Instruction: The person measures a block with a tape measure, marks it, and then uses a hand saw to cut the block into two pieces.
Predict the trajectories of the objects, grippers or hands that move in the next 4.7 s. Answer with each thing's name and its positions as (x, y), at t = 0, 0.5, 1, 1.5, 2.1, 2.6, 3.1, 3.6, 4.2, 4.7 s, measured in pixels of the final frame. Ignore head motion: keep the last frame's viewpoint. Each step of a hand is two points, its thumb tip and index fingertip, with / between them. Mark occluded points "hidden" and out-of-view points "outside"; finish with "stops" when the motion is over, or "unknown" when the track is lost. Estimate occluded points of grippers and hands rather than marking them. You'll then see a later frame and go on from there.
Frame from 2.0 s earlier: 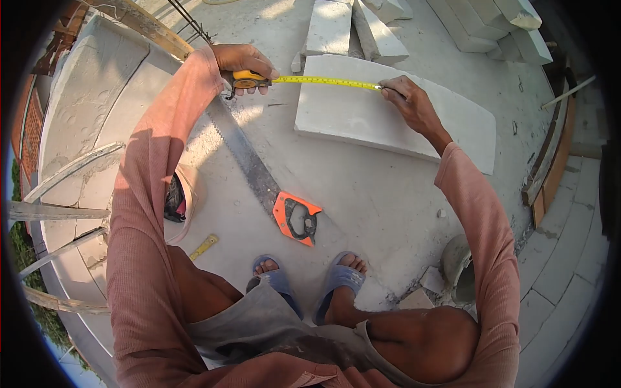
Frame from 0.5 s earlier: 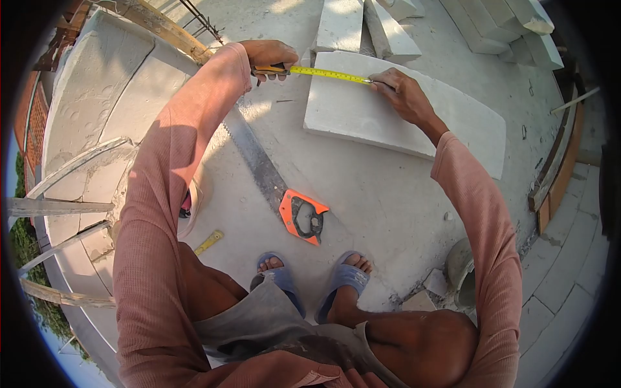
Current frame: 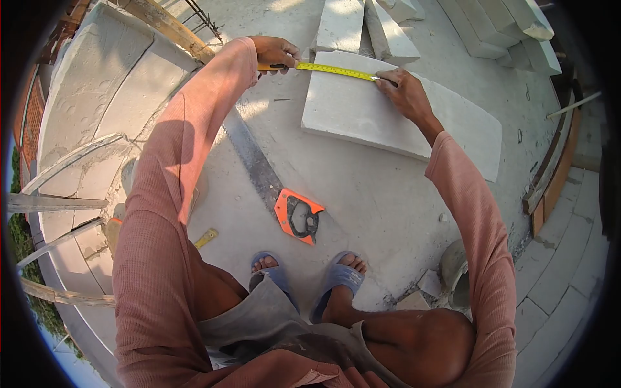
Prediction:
yellow and black tape measure: (275, 66) (280, 66) (288, 62) (291, 61) (281, 97) (251, 135) (254, 74) hidden hidden (255, 78)
hand saw with orange handle: (266, 179) (266, 179) (266, 179) (266, 179) (266, 179) (266, 179) (265, 182) (273, 171) (419, 296) (432, 224)
long white concrete block: (400, 114) (400, 114) (400, 114) (400, 114) (400, 114) (400, 114) (400, 114) (400, 114) (414, 121) (420, 135)
left hand: (295, 67)/(291, 70) (302, 66)/(300, 70) (311, 62)/(308, 66) (310, 62)/(307, 67) (305, 97)/(299, 101) (272, 135)/(279, 124) (266, 83)/(256, 65) (343, 37)/(342, 23) (363, 61)/(365, 56) (365, 99)/(359, 72)
right hand: (379, 81)/(379, 73) (383, 82)/(385, 77) (389, 80)/(391, 75) (389, 81)/(390, 78) (387, 109)/(388, 106) (380, 125)/(383, 122) (306, 217)/(303, 205) (308, 216)/(313, 200) (438, 384)/(461, 356) (419, 307)/(432, 288)

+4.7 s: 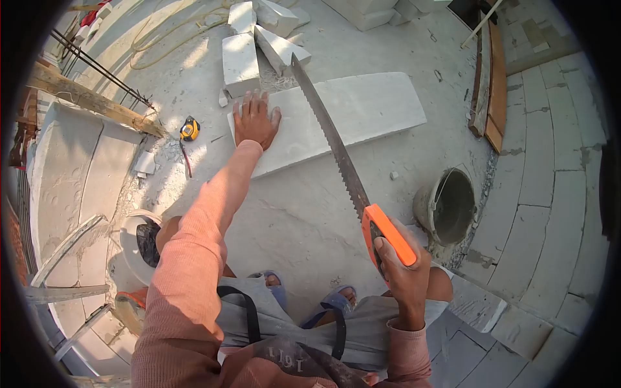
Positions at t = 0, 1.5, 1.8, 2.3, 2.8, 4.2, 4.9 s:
hand saw with orange handle: (347, 170) (320, 165) (315, 150) (313, 142) (320, 140) (306, 134) (319, 175)
left hand: (276, 109)/(264, 91) (267, 108)/(255, 95) (252, 102)/(240, 89) (246, 139)/(230, 142) unknown
right hand: (379, 242)/(387, 224) (339, 220)/(350, 203) (335, 205)/(342, 187) (336, 200)/(340, 181) (338, 197)/(348, 175) (326, 200)/(334, 180) (337, 234)/(347, 213)

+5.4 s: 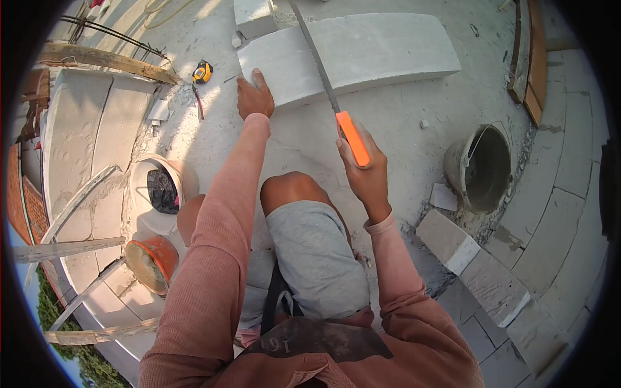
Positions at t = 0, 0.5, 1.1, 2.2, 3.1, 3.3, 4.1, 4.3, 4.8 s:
hand saw with orange handle: (328, 85) (324, 72) (335, 113) (326, 91) (326, 93) (341, 138) (328, 99) (335, 122) (323, 92)
right hand: (343, 149)/(355, 125) (339, 138)/(349, 116) (348, 180)/(358, 157) (343, 157)/(353, 136) (343, 161)/(355, 138) (351, 206)/(361, 185) (343, 177)/(354, 156) (350, 194)/(361, 173) (341, 169)/(353, 148)

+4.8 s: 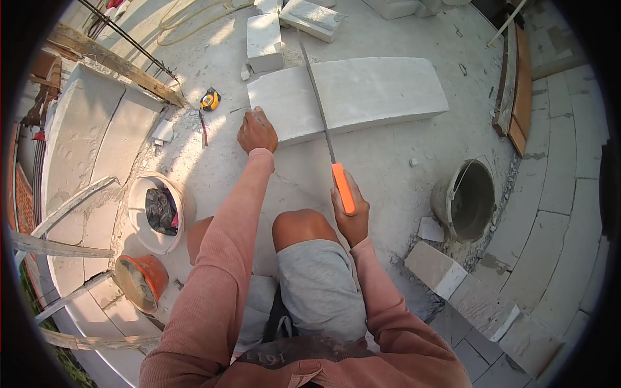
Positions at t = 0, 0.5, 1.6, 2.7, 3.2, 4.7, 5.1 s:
hand saw with orange handle: (326, 131) (325, 122) (342, 184) (396, 181) (368, 207) (355, 177) (357, 193)
long white concrete block: (349, 95) (348, 96) (349, 98) (375, 127) (388, 146) stops
left hand: (257, 108)/(251, 111) (260, 111)/(255, 116) (266, 105)/(249, 94) (320, 123)/(303, 114) (331, 177)/(306, 119) (320, 177)/(305, 123) (319, 176)/(307, 121)
right hand: (338, 203)/(350, 184) (340, 191)/(351, 171) (353, 257)/(365, 238) (397, 280)/(413, 261) (380, 280)/(395, 260) (365, 262)/(376, 243) (368, 278)/(380, 260)

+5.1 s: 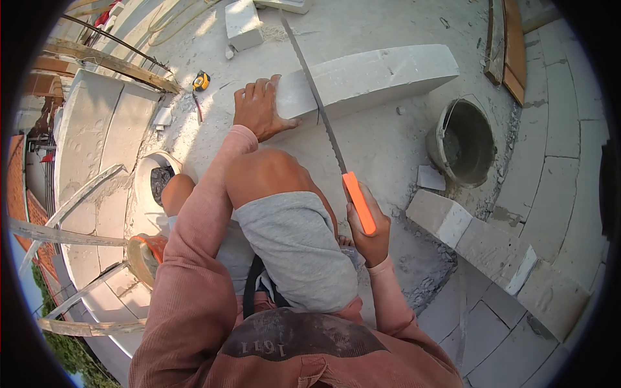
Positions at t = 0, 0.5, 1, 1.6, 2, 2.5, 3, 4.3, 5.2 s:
hand saw with orange handle: (327, 126) (325, 121) (321, 113) (329, 139) (315, 104) (317, 110) (319, 112) (383, 200) (427, 197)
long white concrete block: (355, 83) (355, 83) (354, 80) (353, 81) (352, 82) (351, 82) (350, 82) (351, 88) (346, 55)
left hand: (296, 122)/(277, 74) (297, 122)/(276, 76) (296, 123)/(277, 76) (297, 124)/(277, 78) (296, 122)/(275, 76) (297, 123)/(276, 75) (295, 121)/(274, 74) (297, 113)/(273, 67) (282, 49)/(260, 46)
right hand: (353, 215)/(362, 193) (350, 215)/(361, 192) (348, 205)/(360, 181) (349, 228)/(357, 206) (341, 196)/(353, 170) (344, 198)/(354, 174) (345, 201)/(357, 177) (392, 321)/(400, 297) (421, 305)/(424, 283)

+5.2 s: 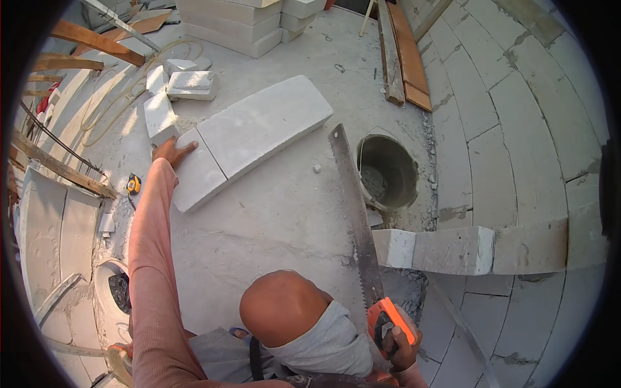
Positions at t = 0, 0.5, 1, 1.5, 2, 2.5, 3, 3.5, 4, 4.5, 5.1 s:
hand saw with orange handle: (361, 238) (350, 212) (328, 91) (337, 74) (346, 86) (339, 68) (254, 99) (196, 173) (229, 198) (230, 199) (206, 173)
long white concrete block: (254, 134) (242, 138) (236, 138) (240, 132) (247, 132) (244, 137) (216, 134) (222, 128) (226, 123) (230, 116) (225, 123)
left hand: (197, 143)/(178, 142) (177, 195)/(162, 206) (188, 191)/(177, 195) (185, 195)/(184, 204) (180, 199)/(178, 202) (170, 182)/(161, 191) (159, 144)/(149, 160) (154, 141)/(144, 157) (157, 139)/(151, 149) stops
right hand: (398, 328)/(393, 309) (379, 301)/(385, 281) (319, 105)/(324, 88) (319, 105)/(323, 96) (323, 104)/(327, 102) (331, 71)/(336, 70) (299, 146)/(306, 127) (237, 220)/(246, 209) (280, 276)/(282, 242) (277, 272)/(277, 238) (248, 234)/(246, 213)

